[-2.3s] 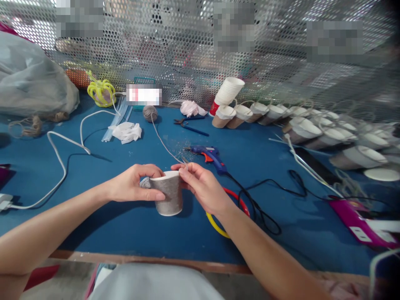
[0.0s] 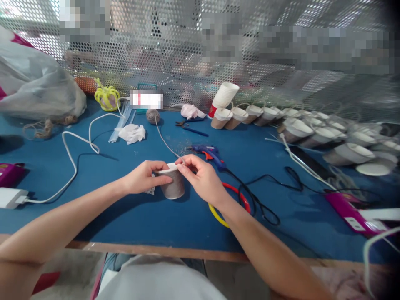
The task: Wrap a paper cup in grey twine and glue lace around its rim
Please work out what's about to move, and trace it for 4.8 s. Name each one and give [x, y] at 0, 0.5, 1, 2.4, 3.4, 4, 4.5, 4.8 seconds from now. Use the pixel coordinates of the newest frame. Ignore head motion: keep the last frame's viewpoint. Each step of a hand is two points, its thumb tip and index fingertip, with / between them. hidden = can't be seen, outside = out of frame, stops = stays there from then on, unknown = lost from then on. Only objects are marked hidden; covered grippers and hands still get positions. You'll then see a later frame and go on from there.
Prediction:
twine-wrapped paper cup: [173, 182] [173, 182] [172, 182] [173, 181] [169, 168] stops
blue hot glue gun: [211, 153] [211, 153] [211, 153] [208, 151] [205, 166] [200, 174] stops
grey twine strand: [166, 144] [171, 142] [173, 140] [169, 138] stops
left hand: [173, 180]/[168, 181] [173, 177]/[169, 178] [174, 175]/[166, 178] [170, 176]/[169, 183] [164, 166]/[165, 170] [163, 165]/[165, 170] [163, 165]/[165, 170] [163, 167]/[164, 156]
right hand: [179, 164]/[182, 171] [179, 166]/[183, 173] [183, 163]/[181, 168] [209, 152]/[211, 150] [195, 174]/[193, 178] [191, 180]/[198, 187] [191, 180]/[194, 183] [191, 179]/[195, 185]

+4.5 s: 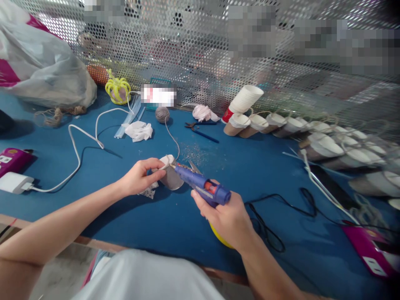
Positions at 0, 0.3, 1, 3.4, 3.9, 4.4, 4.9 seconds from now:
blue hot glue gun: [204, 186] [204, 186] [201, 190] [208, 181] [207, 177] [206, 184] [207, 176]
left hand: [166, 172]/[168, 176] [165, 173]/[169, 160] [164, 174]/[170, 162] unknown
right hand: [193, 192]/[196, 196] [194, 191]/[197, 197] [191, 194]/[195, 200] [197, 188]/[201, 201] [197, 186]/[200, 200] [195, 192]/[198, 202] [197, 183]/[204, 200]

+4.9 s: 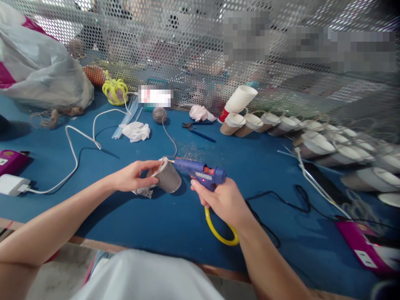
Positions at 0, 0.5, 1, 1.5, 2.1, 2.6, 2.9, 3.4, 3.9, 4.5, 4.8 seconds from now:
twine-wrapped paper cup: [168, 177] [168, 177] [170, 179] [171, 182] [170, 184] [172, 183] [172, 184] [173, 192] [173, 196] [174, 202] [173, 206]
blue hot glue gun: [202, 173] [204, 174] [214, 154] [214, 163] stops
grey twine strand: [173, 142] [173, 142] [173, 142] [165, 142] [156, 148] [156, 147] [163, 150] [172, 149] stops
left hand: [159, 180]/[168, 170] [160, 180]/[167, 167] [159, 184]/[169, 172] [160, 189]/[171, 180] [164, 188]/[167, 186] [165, 189]/[164, 189] [164, 185]/[161, 186] [165, 191]/[168, 192] [166, 195]/[164, 197] [163, 202]/[166, 204] [162, 206]/[164, 210]
right hand: [193, 181]/[201, 198] [194, 183]/[195, 193] [210, 157]/[213, 166] [162, 157]/[168, 166] [160, 171]/[171, 175] [164, 166]/[170, 172] [178, 159]/[183, 165] [184, 166]/[185, 160] [186, 170]/[186, 165] [185, 175]/[178, 173] [186, 178]/[177, 181]

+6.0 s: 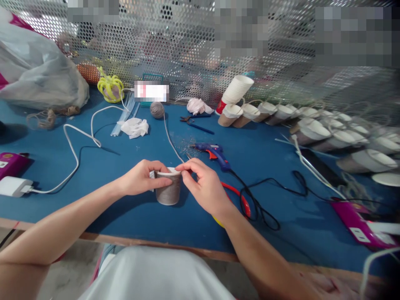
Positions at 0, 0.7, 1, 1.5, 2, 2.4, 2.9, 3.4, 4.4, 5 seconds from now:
left hand: [171, 181]/[167, 182] [170, 182]/[170, 182] [169, 180]/[167, 180] [169, 179]/[165, 179] [168, 179]/[165, 180] [171, 179]/[170, 174] [171, 179]/[170, 180] stops
right hand: [185, 171]/[177, 174] [185, 172]/[177, 174] [185, 172]/[179, 173] [184, 172]/[185, 179] [184, 172]/[186, 178] [180, 175]/[183, 179] [178, 176]/[180, 181] [183, 174]/[179, 174] [177, 171]/[176, 173] [177, 172]/[177, 174]

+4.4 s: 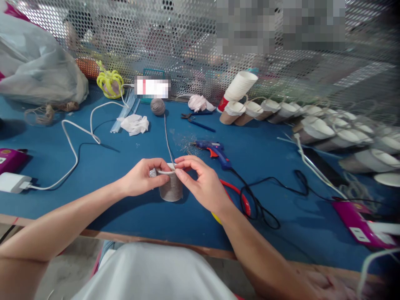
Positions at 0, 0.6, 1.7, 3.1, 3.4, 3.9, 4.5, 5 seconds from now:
twine-wrapped paper cup: [171, 183] [172, 183] [171, 167] stops
blue hot glue gun: [215, 150] [215, 150] [215, 150] [214, 149] [215, 147] [212, 163] [201, 173] [204, 172]
grey twine strand: [168, 142] [168, 142] [157, 132] stops
left hand: [170, 177]/[168, 177] [169, 179]/[169, 177] [165, 164]/[164, 166] [164, 167]/[163, 167] [164, 166]/[163, 166] [165, 163]/[164, 164] [164, 164]/[163, 164] [165, 165]/[169, 153]
right hand: [178, 169]/[177, 171] [177, 170]/[178, 172] [191, 159]/[191, 156] [217, 144]/[217, 145] [216, 157]/[216, 151] [199, 172]/[197, 174] [195, 181]/[199, 185] [196, 180]/[201, 184]

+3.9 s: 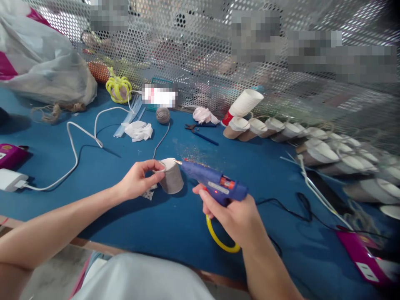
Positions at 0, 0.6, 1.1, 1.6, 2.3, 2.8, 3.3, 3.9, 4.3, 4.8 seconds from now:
blue hot glue gun: [214, 182] [203, 191] [205, 190] [202, 191] [208, 187] [207, 187] [204, 188] [209, 185] stops
left hand: [166, 174]/[164, 175] [165, 175]/[163, 175] [165, 176]/[170, 164] stops
right hand: [200, 188]/[197, 189] [194, 198]/[198, 202] [196, 196]/[201, 201] [195, 196]/[199, 201] [200, 191]/[200, 196] [198, 193]/[200, 199] [196, 196]/[198, 203] [198, 191]/[200, 201] [198, 191]/[203, 204] [198, 192]/[203, 206]

